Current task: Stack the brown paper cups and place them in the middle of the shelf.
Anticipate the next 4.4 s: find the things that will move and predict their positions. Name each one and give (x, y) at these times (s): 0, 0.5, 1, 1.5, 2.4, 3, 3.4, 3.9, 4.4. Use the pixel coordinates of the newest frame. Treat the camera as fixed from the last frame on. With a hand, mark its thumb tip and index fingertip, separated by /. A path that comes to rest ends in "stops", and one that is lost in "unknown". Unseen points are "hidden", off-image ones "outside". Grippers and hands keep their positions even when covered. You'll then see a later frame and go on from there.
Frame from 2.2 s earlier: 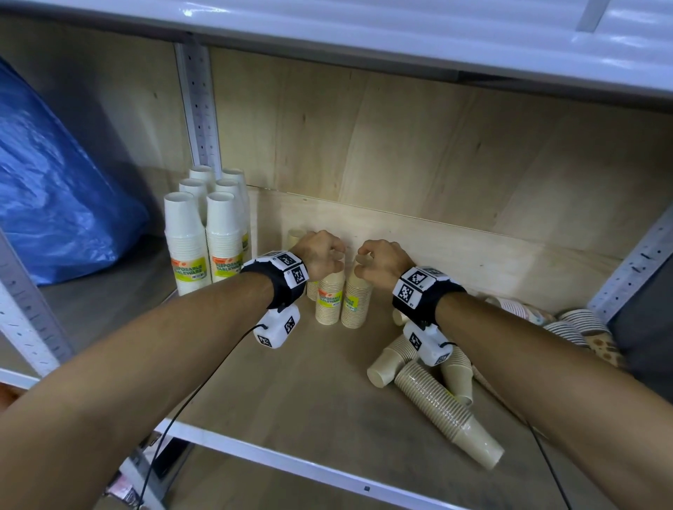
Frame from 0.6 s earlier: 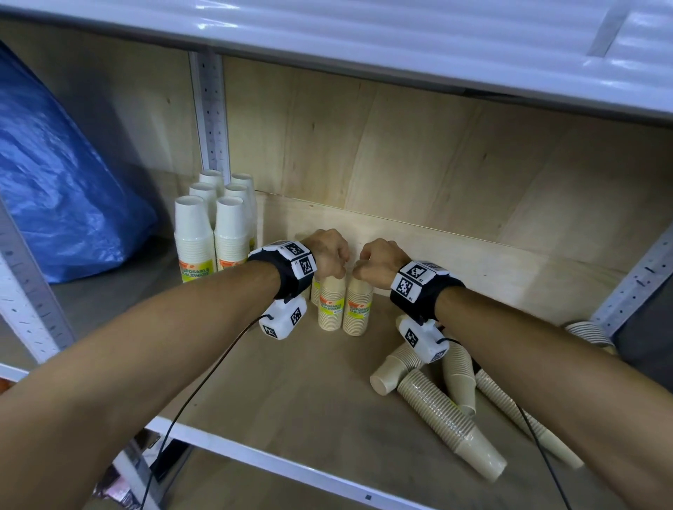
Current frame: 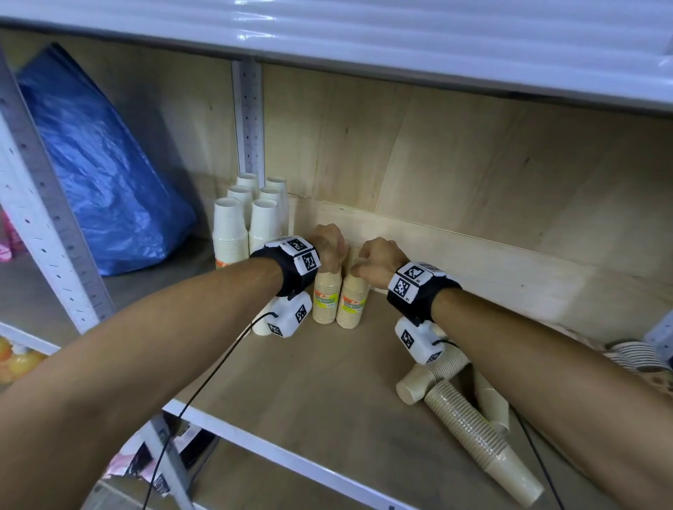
stack of brown paper cups: (429, 375) (429, 375) (429, 375) (429, 375) (435, 378) (424, 346) (412, 340) stops
stack of brown paper cups: (482, 441) (482, 441) (482, 441) (482, 441) (473, 433) (459, 384) (449, 359) (443, 352) (441, 350)
left hand: (333, 265)/(337, 262) (335, 254)/(341, 244) (411, 275)/(410, 257) (431, 370)/(437, 347) (411, 388)/(428, 353) (420, 306)/(426, 296) (426, 297)/(432, 287) (427, 300)/(437, 289) (430, 299)/(440, 290)
right hand: (355, 271)/(361, 264) (355, 266)/(367, 254) (425, 305)/(439, 291) (476, 407)/(498, 387) (478, 456)/(492, 416) (474, 369)/(481, 348) (452, 336)/(450, 316) (447, 323)/(446, 302) (442, 320)/(448, 307)

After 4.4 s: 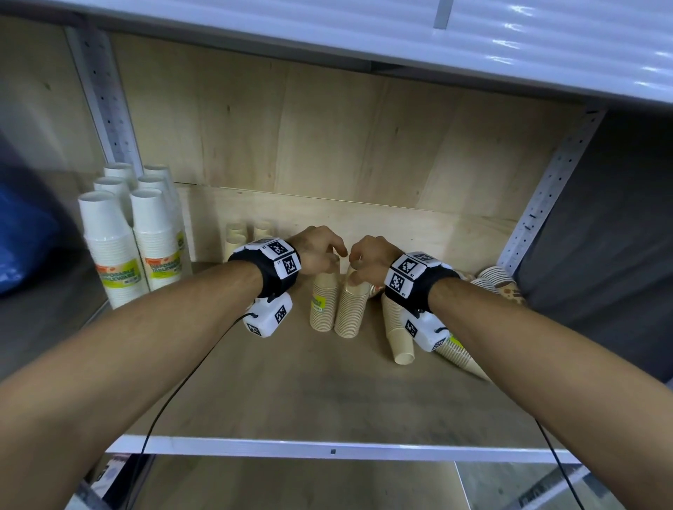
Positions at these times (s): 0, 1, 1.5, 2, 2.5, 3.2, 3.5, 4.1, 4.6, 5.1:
stack of brown paper cups: (324, 301) (320, 299) (321, 299) (320, 299) (320, 298) (320, 298) (318, 297) (253, 284) (224, 295) (234, 277)
stack of brown paper cups: (352, 305) (352, 305) (351, 303) (349, 302) (347, 300) (347, 300) (345, 300) (287, 288) (260, 294) (266, 266)
left hand: (337, 263)/(345, 254) (333, 260)/(337, 254) (332, 265)/(336, 256) (332, 265)/(336, 256) (332, 265)/(335, 256) (332, 266)/(336, 255) (328, 265)/(336, 255) (264, 257)/(273, 250) (238, 269)/(245, 262) (237, 257)/(248, 252)
right hand: (350, 279)/(354, 268) (347, 282)/(356, 267) (349, 277)/(362, 267) (343, 277)/(356, 264) (342, 276)/(349, 257) (345, 275)/(345, 263) (341, 272)/(341, 260) (284, 262)/(289, 252) (257, 273)/(264, 263) (258, 256)/(267, 245)

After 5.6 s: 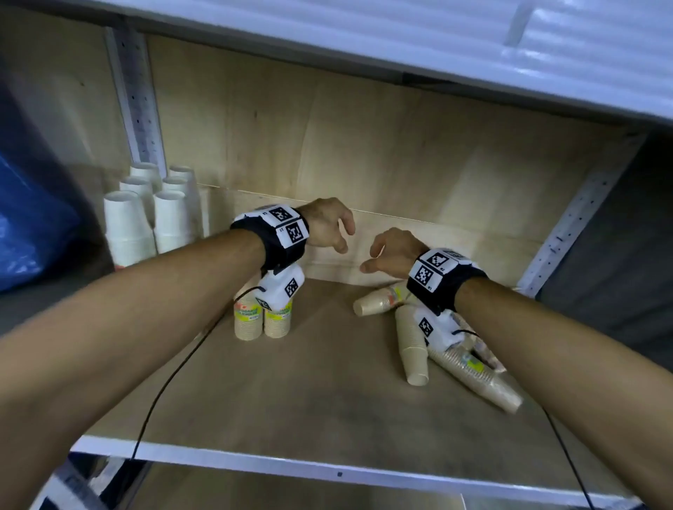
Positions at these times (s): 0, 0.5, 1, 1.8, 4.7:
stack of brown paper cups: (381, 300) (387, 296) (393, 294) (389, 289) (356, 312)
stack of brown paper cups: (412, 345) (412, 345) (409, 335) (417, 320) (385, 314)
left hand: (349, 249)/(352, 233) (380, 304)/(386, 283) (377, 318)/(382, 291) (374, 283)/(380, 270) (369, 274)/(375, 267)
right hand: (360, 268)/(372, 258) (403, 341)/(420, 338) (396, 359)/(421, 332) (429, 327)/(436, 316) (384, 286)/(392, 273)

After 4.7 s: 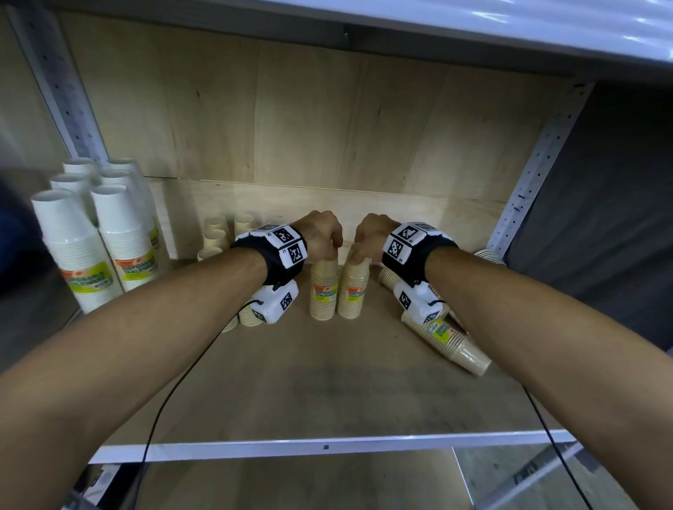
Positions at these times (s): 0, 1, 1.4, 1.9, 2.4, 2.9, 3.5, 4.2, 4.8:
stack of brown paper cups: (324, 289) (301, 291) (249, 310) (199, 323) (201, 294) stops
stack of brown paper cups: (353, 288) (335, 289) (287, 306) (243, 313) (234, 276) stops
stack of brown paper cups: (390, 280) (390, 280) (390, 280) (390, 280) (390, 280) (390, 280) (390, 280) (437, 289) (438, 292)
left hand: (334, 251)/(340, 243) (301, 253)/(310, 251) (252, 267)/(262, 261) (202, 283)/(213, 274) (193, 272)/(212, 261) (260, 238)/(269, 226) (381, 262)/(393, 245) (406, 291)/(422, 276) (404, 299)/(423, 282)
right hand: (351, 261)/(359, 247) (332, 255)/(340, 249) (282, 274)/(290, 264) (238, 286)/(244, 270) (222, 279)/(234, 262) (287, 248)/(294, 234) (418, 287)/(432, 281) (447, 340)/(452, 320) (453, 359)/(457, 328)

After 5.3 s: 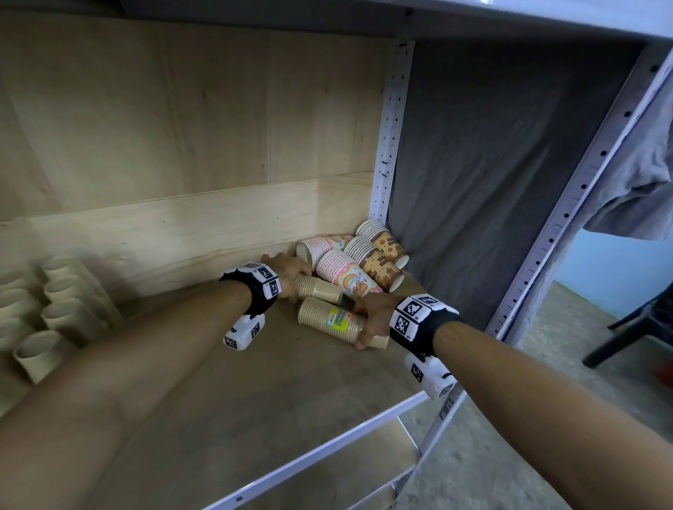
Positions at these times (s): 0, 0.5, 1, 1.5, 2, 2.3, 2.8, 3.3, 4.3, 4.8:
stack of brown paper cups: (317, 289) (294, 268) (246, 278) (233, 296) (231, 304) (231, 305) (233, 305) stops
stack of brown paper cups: (341, 323) (324, 312) (280, 296) (262, 301) (261, 303) (261, 304) (262, 302) (266, 300) stops
left hand: (296, 299)/(311, 274) (291, 290)/(289, 260) (259, 292)/(248, 261) (250, 301)/(242, 280) (246, 255)/(233, 250) (243, 255)/(235, 243) (245, 259)/(238, 255) (245, 259)/(238, 256) (249, 260)/(236, 258) (249, 263)/(240, 256)
right hand: (356, 344)/(356, 309) (342, 321)/(346, 294) (287, 279)/(291, 255) (261, 278)/(267, 261) (251, 267)/(268, 252) (256, 262)/(265, 246) (257, 260)/(270, 248) (265, 260)/(270, 251) stops

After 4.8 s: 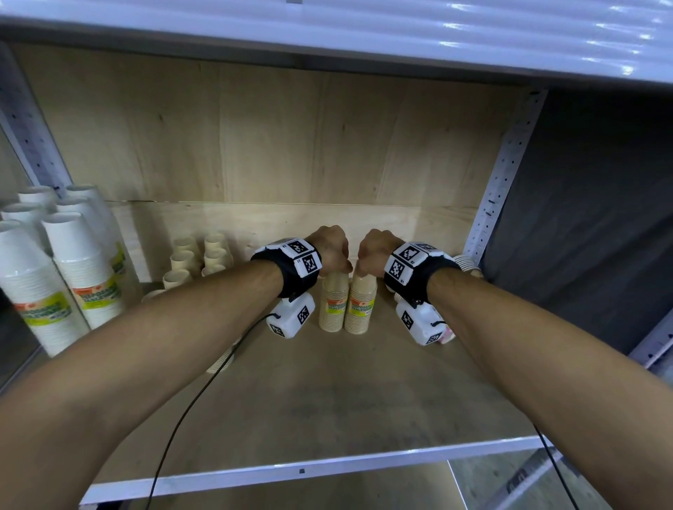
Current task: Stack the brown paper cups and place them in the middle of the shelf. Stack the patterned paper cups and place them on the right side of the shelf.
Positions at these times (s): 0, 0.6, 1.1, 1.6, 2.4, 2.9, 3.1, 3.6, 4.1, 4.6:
stack of brown paper cups: (333, 301) (333, 302) (312, 315) (233, 365) (120, 413) (125, 405) (122, 407) (138, 402) stops
stack of brown paper cups: (361, 303) (361, 304) (358, 309) (286, 364) (179, 391) (173, 389) (170, 390) (183, 384) (183, 384) hidden
left hand: (349, 268)/(342, 261) (346, 274)/(345, 266) (323, 278)/(320, 271) (247, 302)/(243, 292) (150, 343)/(148, 328) (152, 338)/(149, 324) (149, 326)/(144, 316) (223, 257)/(230, 240) (362, 266)/(369, 243) (421, 304)/(436, 281)
right hand: (359, 269)/(363, 261) (357, 271)/(363, 262) (354, 276)/(360, 271) (284, 314)/(286, 302) (184, 341)/(192, 325) (171, 337)/(182, 320) (176, 325)/(183, 312) (260, 253)/(271, 242) (401, 258)/(411, 244) (464, 301)/(472, 291)

